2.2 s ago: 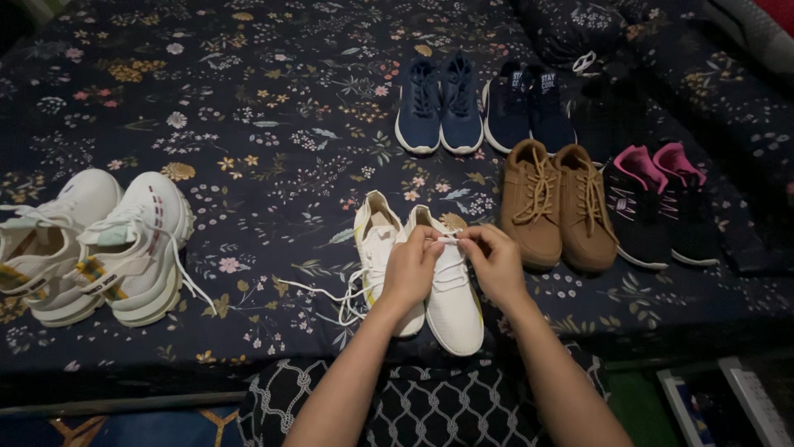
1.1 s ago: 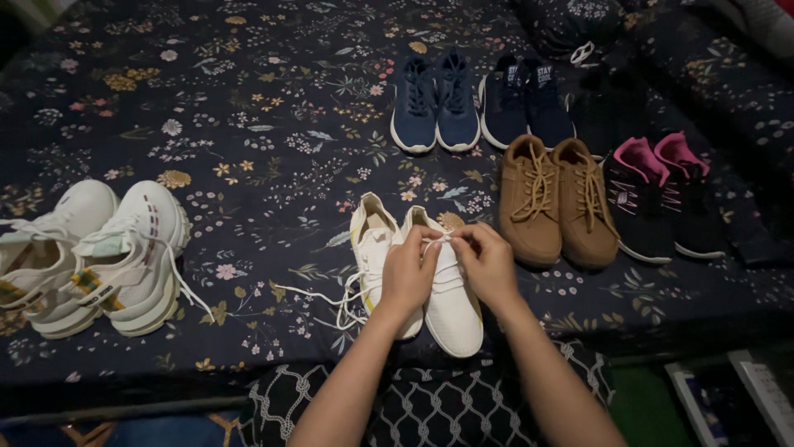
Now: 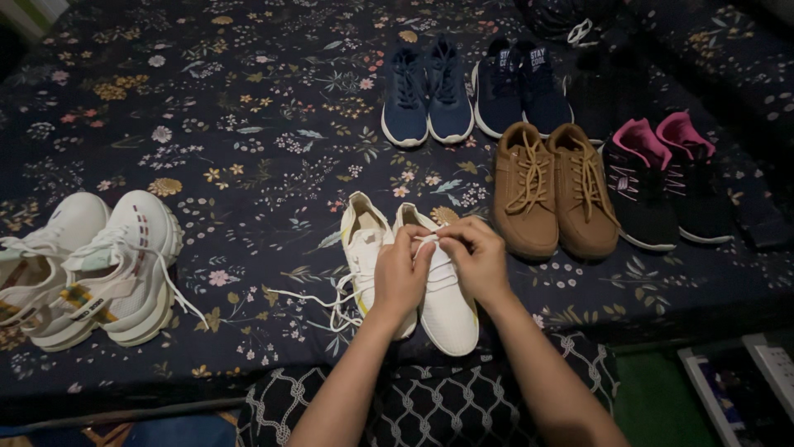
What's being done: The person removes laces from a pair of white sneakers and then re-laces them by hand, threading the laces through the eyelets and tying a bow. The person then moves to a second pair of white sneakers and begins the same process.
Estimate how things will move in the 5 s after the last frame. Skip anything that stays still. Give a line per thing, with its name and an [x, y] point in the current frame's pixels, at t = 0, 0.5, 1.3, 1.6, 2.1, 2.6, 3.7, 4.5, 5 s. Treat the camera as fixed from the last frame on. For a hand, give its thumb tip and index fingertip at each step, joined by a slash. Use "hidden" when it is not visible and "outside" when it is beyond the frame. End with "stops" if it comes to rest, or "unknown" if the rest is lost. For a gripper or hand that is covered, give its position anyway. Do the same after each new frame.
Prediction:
white shoelace: [438, 256] [436, 256] [434, 254] [429, 253] [421, 261] [420, 263] [425, 251] [432, 272] [427, 281]
left hand: [432, 243]/[426, 233] [433, 245]/[423, 237] [430, 245]/[419, 241] [425, 241]/[420, 237] [421, 244]/[415, 243] [415, 248]/[410, 247] [305, 222]/[309, 222] [394, 276]/[387, 271] [362, 271]/[363, 265]
right hand: [444, 241]/[441, 233] [447, 240]/[445, 232] [446, 240]/[437, 230] [442, 238]/[436, 229] [428, 245]/[425, 234] [428, 246]/[428, 236] [457, 236]/[451, 239] [455, 271]/[451, 262] [467, 299]/[453, 295]

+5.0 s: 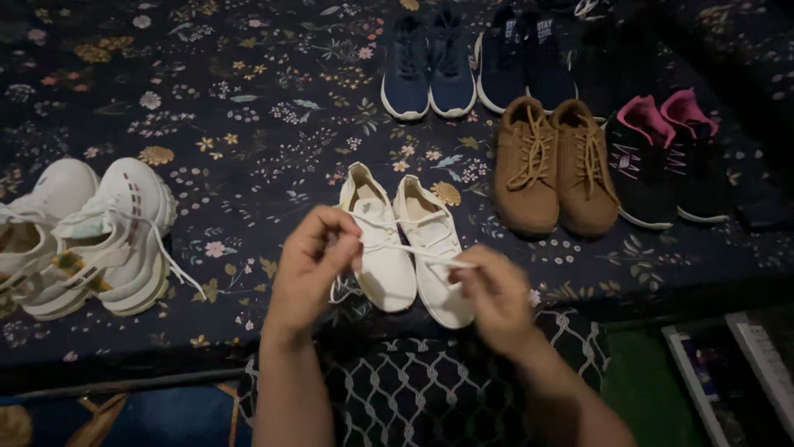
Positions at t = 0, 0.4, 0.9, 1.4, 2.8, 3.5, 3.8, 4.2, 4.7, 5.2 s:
white shoelace: [424, 251] [457, 252] [451, 263] [438, 254] [442, 249] [446, 251] [434, 247] [410, 256] [396, 256] [414, 257]
white knit sneaker with yellow trim: [435, 253] [441, 255] [437, 261] [438, 258] [439, 257] [438, 261] [433, 263] [431, 264] [424, 266] [416, 257]
left hand: [359, 238]/[361, 233] [432, 251]/[420, 216] [434, 242]/[421, 235] [429, 232]/[422, 221] [442, 241]/[428, 220] [425, 237]/[428, 218] [422, 236]/[425, 216] [416, 245]/[424, 212] [404, 244]/[409, 210] [410, 239]/[409, 214]
right hand: [464, 270]/[450, 266] [621, 216]/[609, 211] [488, 237]/[484, 226] [457, 255]/[461, 252] [451, 246]/[452, 234] [468, 204]/[465, 206] [480, 124]/[476, 126] [414, 119]/[414, 119] [403, 254]/[397, 244] [422, 260]/[426, 255]

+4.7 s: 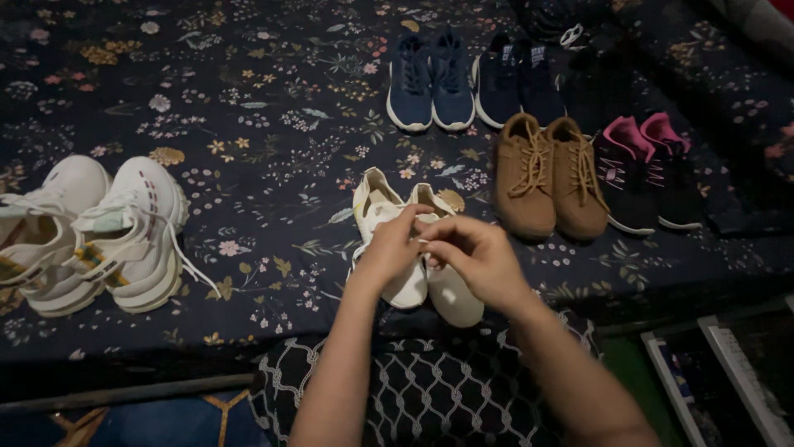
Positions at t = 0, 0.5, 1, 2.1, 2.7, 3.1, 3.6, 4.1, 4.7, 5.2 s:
white shoelace: [426, 248] [432, 255] [432, 256] [431, 252] [431, 241] [433, 241] [437, 227] [437, 226] [460, 224] [457, 232]
white knit sneaker with yellow trim: [447, 261] [441, 249] [441, 250] [441, 247] [451, 238] [463, 252] stops
left hand: [424, 242]/[428, 209] [429, 237]/[428, 214] [428, 237]/[428, 213] [425, 237]/[426, 216] [428, 244]/[427, 236] [424, 242]/[423, 236] [317, 184]/[326, 184] [429, 213]/[418, 189] [450, 228]/[451, 213] [446, 221]/[450, 215]
right hand: [434, 246]/[426, 237] [440, 257]/[443, 252] [438, 255]/[443, 254] [434, 250]/[440, 250] [432, 246]/[446, 242] [435, 249]/[449, 246] [485, 242]/[489, 239] [438, 214]/[428, 216] [508, 191]/[495, 190] [471, 220]/[471, 217]

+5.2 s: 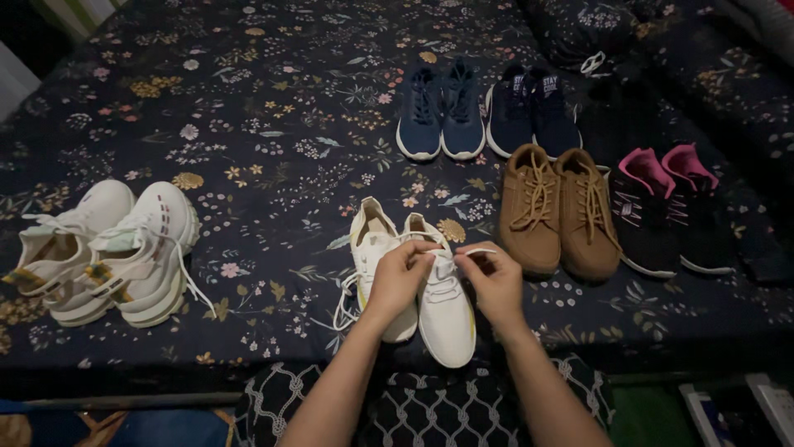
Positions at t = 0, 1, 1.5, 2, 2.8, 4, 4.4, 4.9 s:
white shoelace: [444, 267] [446, 264] [443, 264] [445, 265] [445, 269] [434, 276] [430, 268] [427, 270]
left hand: [433, 255]/[439, 249] [431, 260]/[419, 229] [414, 241]/[412, 238] [411, 239]/[414, 240] [434, 257]/[444, 249] [408, 241]/[419, 252] [420, 258]/[420, 251] [408, 257]/[408, 265]
right hand: [459, 255]/[459, 252] [495, 244]/[499, 240] [516, 235]/[515, 227] [540, 236]/[543, 231] [453, 257]/[449, 243] [458, 269]/[455, 268] [451, 277]/[450, 277] [441, 272]/[442, 263]

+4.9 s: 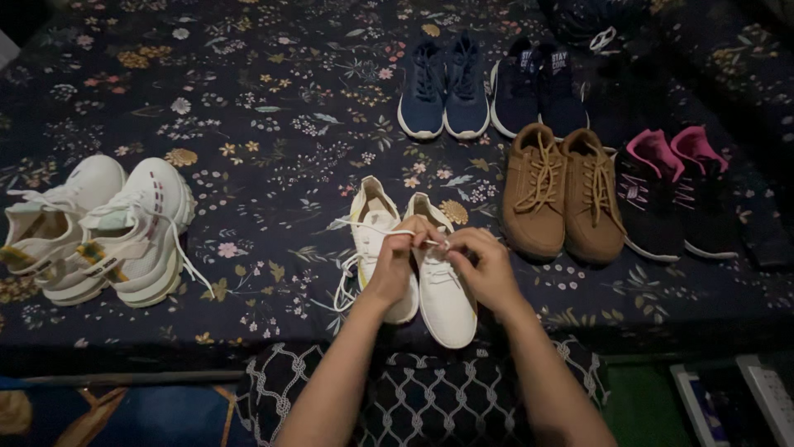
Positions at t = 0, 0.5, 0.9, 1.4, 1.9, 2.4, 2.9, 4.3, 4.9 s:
white shoelace: [434, 252] [442, 254] [447, 250] [446, 251] [444, 254] [450, 258] stops
left hand: [415, 239]/[415, 247] [444, 250]/[438, 245] [436, 248]/[425, 239] [410, 250]/[411, 251] [414, 244]/[402, 224] [442, 250]/[442, 246] [443, 301]/[440, 245] [442, 277]/[427, 262] [426, 252]/[414, 249]
right hand: [447, 255]/[448, 246] [455, 241]/[454, 224] [474, 241]/[479, 231] [529, 224]/[527, 217] [479, 239]/[472, 225] [467, 243]/[462, 236] [446, 273]/[461, 255] [476, 264]/[475, 249] [490, 253]/[487, 246]

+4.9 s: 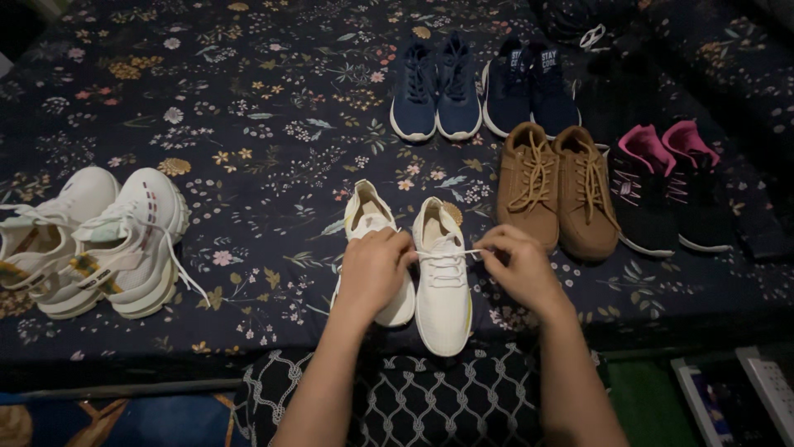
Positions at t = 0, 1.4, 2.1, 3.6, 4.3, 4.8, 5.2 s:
left hand: [418, 254]/[405, 252] [441, 256]/[445, 245] [443, 262]/[433, 243] [449, 266]/[439, 260] [427, 259]/[420, 252] [435, 252]/[429, 236] [430, 247]/[423, 233]
right hand: [483, 253]/[479, 246] [456, 260]/[456, 247] [457, 270]/[450, 265] [456, 256]/[451, 254] [473, 244]/[470, 233] [466, 243]/[463, 237] [473, 233]/[467, 240]

